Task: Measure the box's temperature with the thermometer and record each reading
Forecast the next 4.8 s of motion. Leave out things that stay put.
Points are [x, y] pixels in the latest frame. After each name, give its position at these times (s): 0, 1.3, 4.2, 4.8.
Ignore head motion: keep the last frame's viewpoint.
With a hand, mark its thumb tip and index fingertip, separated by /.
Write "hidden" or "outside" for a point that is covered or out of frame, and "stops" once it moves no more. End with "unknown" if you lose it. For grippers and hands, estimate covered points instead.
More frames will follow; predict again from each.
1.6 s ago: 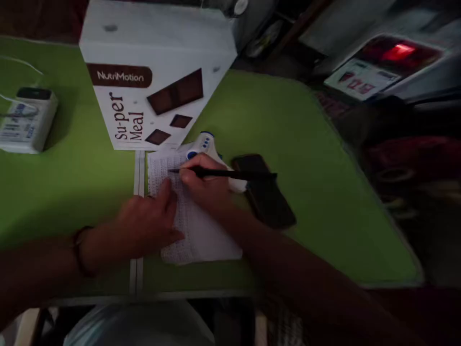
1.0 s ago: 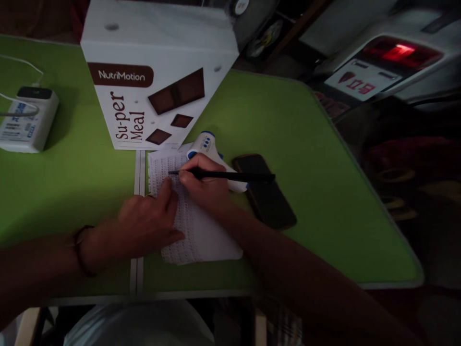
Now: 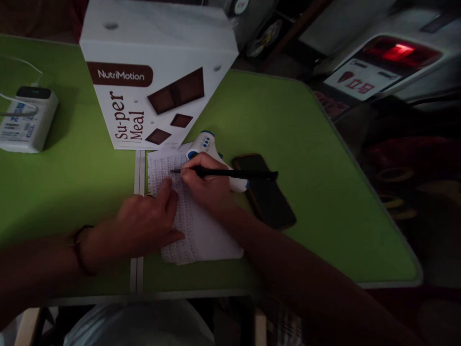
white NutriMotion Super Meal box: [156, 75] [156, 75] [178, 109] [179, 109]
white and blue infrared thermometer: [213, 157] [213, 157] hidden [221, 151]
black pen: [225, 173] [226, 173] [168, 215] [168, 215]
left hand: [177, 234]/[171, 195] [177, 233]/[172, 194] [157, 147]/[140, 130] [157, 149]/[142, 132]

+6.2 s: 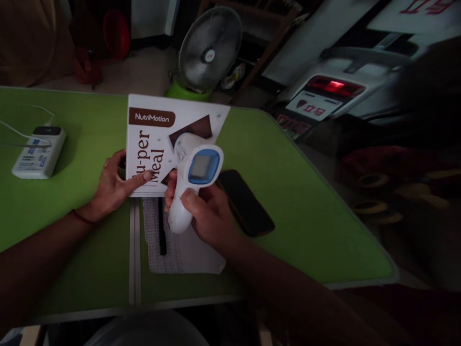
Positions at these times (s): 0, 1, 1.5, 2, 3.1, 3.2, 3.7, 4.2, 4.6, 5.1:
black pen: [162, 226] [162, 226] [142, 222] [156, 219] [203, 185] [201, 184] stops
right hand: [178, 192]/[174, 195] [183, 187]/[195, 185] [149, 211]/[135, 208] [158, 209]/[147, 207] [176, 187]/[178, 187] [174, 187]/[178, 189] stops

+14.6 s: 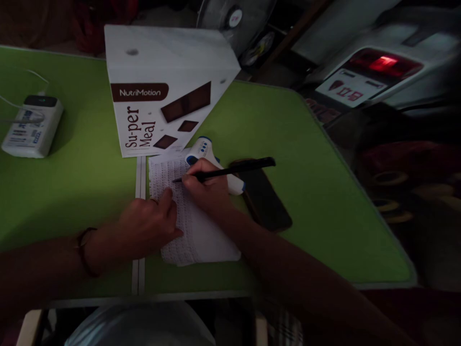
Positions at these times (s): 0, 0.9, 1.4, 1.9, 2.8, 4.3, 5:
white NutriMotion Super Meal box: [166, 88] [166, 88] [166, 88] [164, 94] [187, 118] stops
white and blue infrared thermometer: [210, 158] [210, 158] [204, 159] [223, 138] [239, 156] [242, 155] [237, 158]
black pen: [224, 171] [200, 204] [181, 217] stops
left hand: [177, 232]/[166, 208] [182, 224]/[166, 214] unknown
right hand: [186, 176]/[190, 181] [184, 184]/[170, 181] [203, 173]/[209, 162] [210, 160]/[225, 139] [206, 182]/[192, 185] [207, 181]/[187, 185] [195, 184]/[187, 185]

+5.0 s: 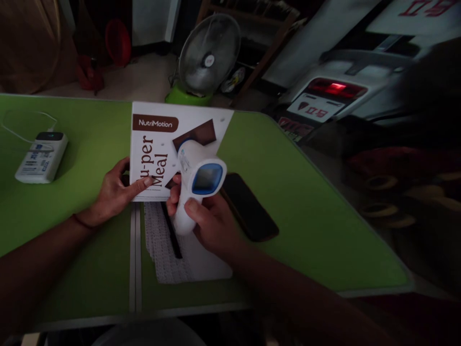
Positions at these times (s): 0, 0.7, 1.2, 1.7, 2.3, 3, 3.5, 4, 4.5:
white NutriMotion Super Meal box: [173, 147] [163, 132] [157, 121] stops
black pen: [171, 231] [171, 231] [175, 220] [191, 201] [205, 196] [201, 188] [197, 191] [199, 190] [200, 190]
right hand: [180, 200]/[176, 202] [186, 186]/[196, 185] [167, 212]/[161, 196] [180, 190]/[179, 183] [178, 194]/[175, 189] [176, 189]/[177, 191] stops

